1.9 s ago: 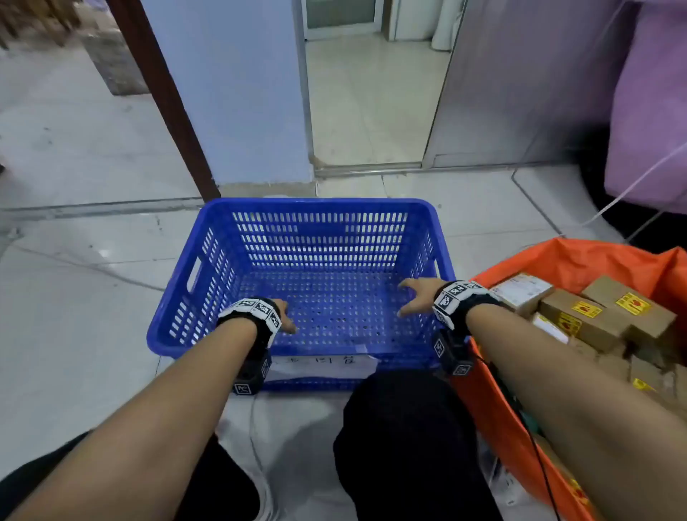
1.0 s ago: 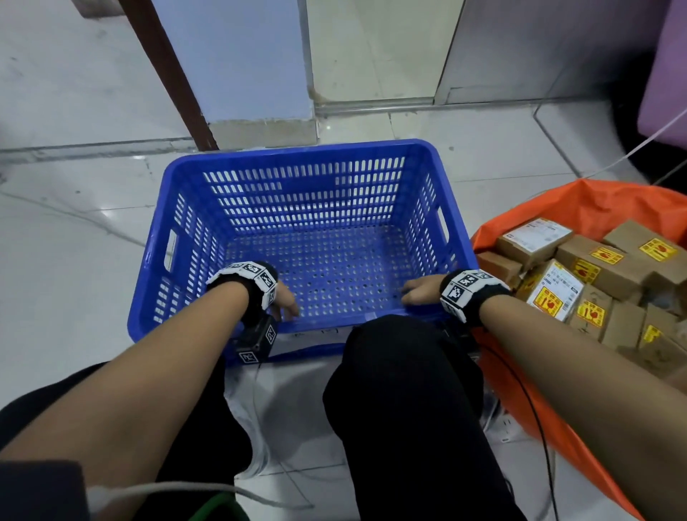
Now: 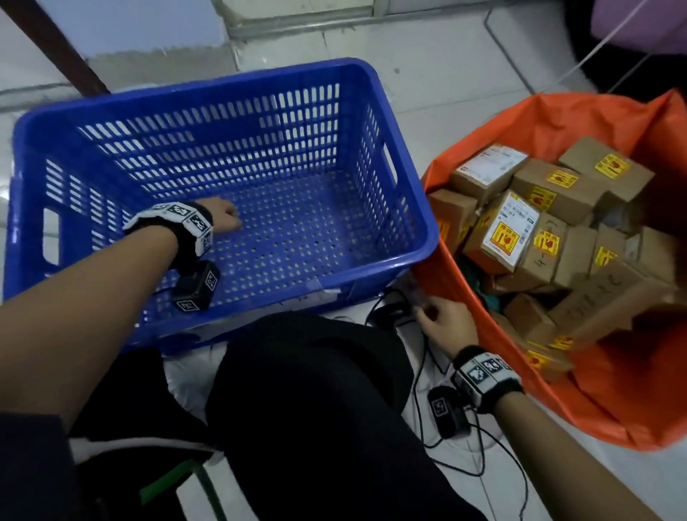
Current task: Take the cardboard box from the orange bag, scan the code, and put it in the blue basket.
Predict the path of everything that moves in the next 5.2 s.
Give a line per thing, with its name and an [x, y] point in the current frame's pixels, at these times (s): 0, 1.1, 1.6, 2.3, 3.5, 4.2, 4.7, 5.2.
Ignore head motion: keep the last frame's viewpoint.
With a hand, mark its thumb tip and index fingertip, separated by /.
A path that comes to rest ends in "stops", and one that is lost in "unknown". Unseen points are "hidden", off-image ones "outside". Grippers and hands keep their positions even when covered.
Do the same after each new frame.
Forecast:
black barcode scanner: [393, 315] [398, 311] [442, 311] [320, 100] [235, 121] [235, 125] [238, 128] [187, 93]
cardboard box with white label: [488, 172] [488, 172] [488, 172] [488, 172] [488, 172] [477, 160] [475, 158] [497, 77]
left hand: [238, 225]/[230, 229] [241, 223]/[236, 227] [236, 208]/[233, 211] [241, 133]/[241, 143] [257, 134]/[255, 128] [258, 139]/[254, 130] [260, 141]/[258, 134] [217, 111]/[211, 102]
right hand: [416, 307]/[426, 320] [383, 326]/[388, 320] [431, 318]/[426, 315] [306, 91]/[313, 98] [489, 164]/[509, 171] [457, 157]/[484, 163] [458, 189]/[471, 177] [494, 90]/[500, 109]

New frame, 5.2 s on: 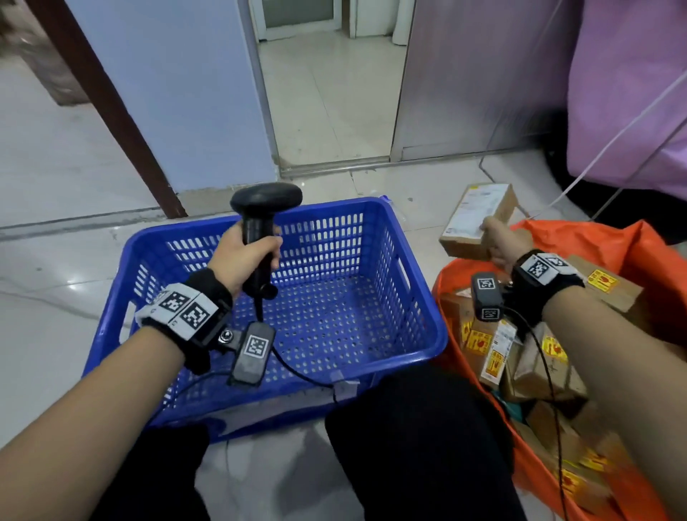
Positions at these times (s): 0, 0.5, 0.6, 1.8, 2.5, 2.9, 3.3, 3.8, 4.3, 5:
blue plastic basket: [274, 312] [274, 312] [274, 312] [274, 312] [274, 312] [274, 312] [274, 312] [274, 312] [269, 316] [257, 355]
black barcode scanner: [260, 229] [196, 263] [193, 268] [208, 287] [135, 305] [100, 331] [102, 315] [104, 294] [164, 297] [206, 304]
cardboard box with white label: [478, 219] [278, 241] [279, 253] [267, 280] [230, 288] [206, 317] [204, 317] [187, 326] stops
left hand: [278, 241]/[276, 235] [217, 270]/[214, 268] [214, 275]/[211, 273] [225, 292]/[223, 296] [160, 306]/[159, 306] [144, 325]/[136, 328] unknown
right hand: [479, 225]/[486, 238] [297, 264]/[295, 262] [296, 278]/[296, 273] [284, 303]/[289, 291] [244, 299]/[255, 298] [213, 328]/[232, 321] [216, 325]/[225, 320] [203, 322]/[210, 323] [268, 382]/[288, 389] [261, 438]/[276, 442]

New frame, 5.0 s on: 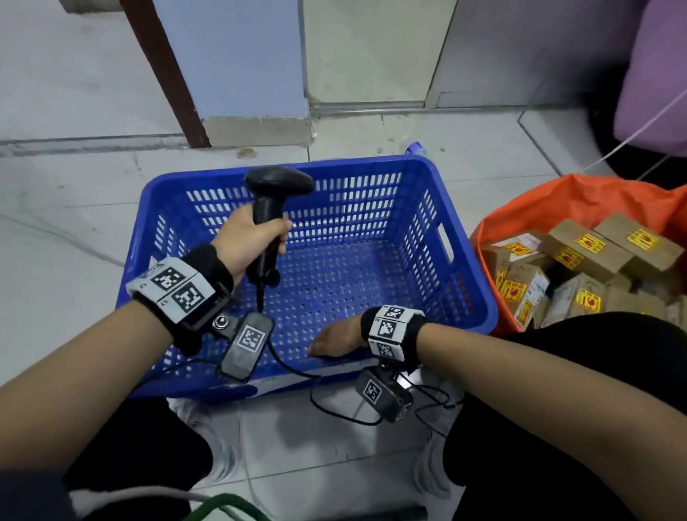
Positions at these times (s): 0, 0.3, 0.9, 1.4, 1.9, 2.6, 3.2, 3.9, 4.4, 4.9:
black barcode scanner: [269, 212] [289, 207] [329, 218] [325, 216] [293, 215] [228, 206] [261, 222] [243, 201] [267, 226] [276, 236]
cardboard box with yellow sticker: [495, 265] [495, 265] [495, 265] [512, 229] [387, 182] [287, 204] [336, 246] [326, 219] [321, 234] [324, 234]
left hand: [288, 224]/[288, 226] [309, 217]/[308, 220] [352, 232]/[343, 229] [341, 227]/[341, 226] [311, 223]/[312, 223] [264, 209]/[257, 208] [296, 238]/[284, 212] [271, 208]/[266, 208] [289, 228]/[284, 233] [297, 235]/[294, 239]
right hand: [307, 350]/[317, 357] [364, 248]/[366, 259] [487, 253]/[501, 242] [509, 223]/[529, 225] [394, 220]/[397, 176] [293, 258]/[296, 202] [346, 221]/[345, 214] [328, 244]/[326, 234] [324, 255]/[327, 243] [326, 256]/[337, 238]

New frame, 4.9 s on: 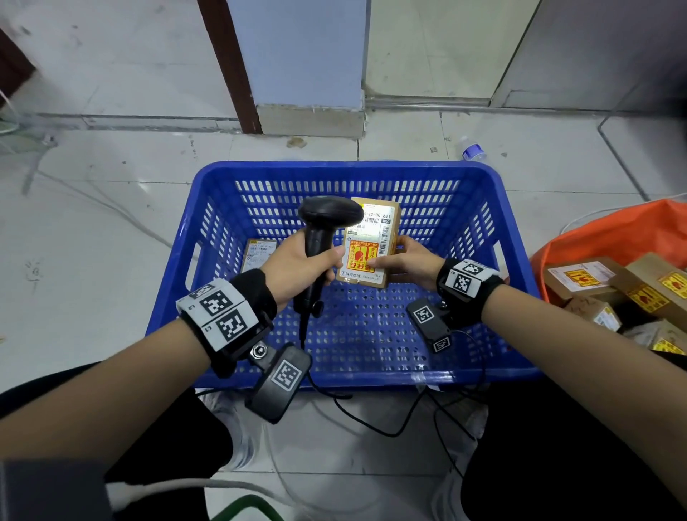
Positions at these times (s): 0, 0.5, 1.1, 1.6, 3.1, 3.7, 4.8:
black barcode scanner: [320, 245] [317, 243] [248, 263] [228, 262] [288, 218] [580, 220] [559, 229]
cardboard box with yellow sticker: [368, 243] [366, 243] [309, 253] [290, 259] hidden hidden [286, 255]
cardboard box with yellow sticker: [657, 287] [657, 287] [657, 287] [657, 287] [657, 287] hidden outside
left hand: [342, 246]/[339, 250] [340, 246]/[336, 253] [271, 264]/[267, 269] [248, 259]/[247, 268] [312, 216]/[312, 228] [608, 244]/[592, 242] [583, 254]/[570, 248]
right hand: [368, 266]/[381, 246] [369, 265]/[380, 245] [303, 271]/[318, 265] [295, 271]/[304, 270] [305, 292]/[305, 294] [634, 241]/[635, 242] outside

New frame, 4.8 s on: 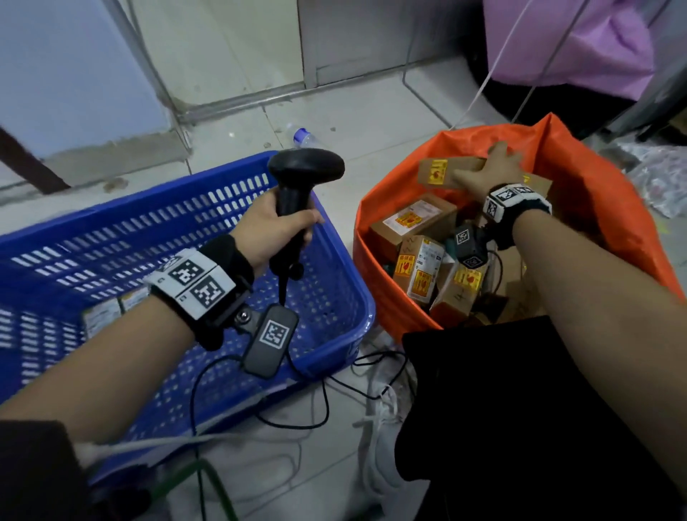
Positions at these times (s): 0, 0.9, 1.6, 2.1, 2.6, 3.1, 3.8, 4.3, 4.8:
black barcode scanner: [295, 201] [49, 304] outside [3, 297] [55, 310] [68, 314] [69, 314] [52, 315] [24, 321]
cardboard box with yellow sticker: [453, 173] [22, 366] [55, 331] [103, 264] [113, 293] [118, 284] [133, 281] [145, 286] [182, 283]
left hand: [323, 216]/[316, 213] [105, 319]/[72, 286] [53, 306]/[32, 280] [46, 296]/[40, 294] [93, 313]/[82, 315] [106, 319]/[94, 317] [105, 321]/[97, 320] [89, 320]/[83, 317] [62, 321]/[53, 317]
right hand: [451, 175]/[486, 158] [121, 246]/[153, 274] [129, 264]/[163, 271] [182, 279]/[186, 268] [177, 307]/[185, 285] [173, 303]/[181, 281] [177, 304]/[188, 280] [191, 305]/[199, 286] [199, 302]/[223, 290]

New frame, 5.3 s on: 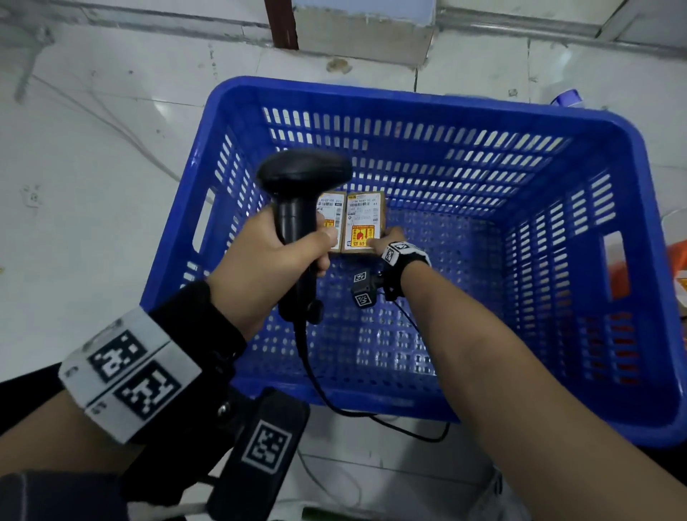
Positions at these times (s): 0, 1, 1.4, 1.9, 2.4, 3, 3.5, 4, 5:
black barcode scanner: [297, 217] [396, 189] outside [676, 285] [653, 274] [550, 257] [382, 231] [420, 265] [391, 272]
cardboard box with yellow sticker: [364, 222] [380, 222] [380, 222] [380, 222] [380, 222] [380, 222] [380, 222] hidden hidden
cardboard box with yellow sticker: outside outside outside outside outside [674, 246] [479, 226] [488, 238] [442, 228]
left hand: [331, 228]/[325, 224] [438, 212]/[434, 210] outside outside [668, 308]/[674, 297] [585, 303]/[588, 287] [428, 265]/[426, 252] [454, 295]/[448, 282] [420, 297]/[419, 294]
right hand: [370, 242]/[387, 236] [488, 231]/[501, 212] outside outside outside outside [502, 198]/[533, 179] [530, 210]/[539, 182] [477, 214]/[493, 183]

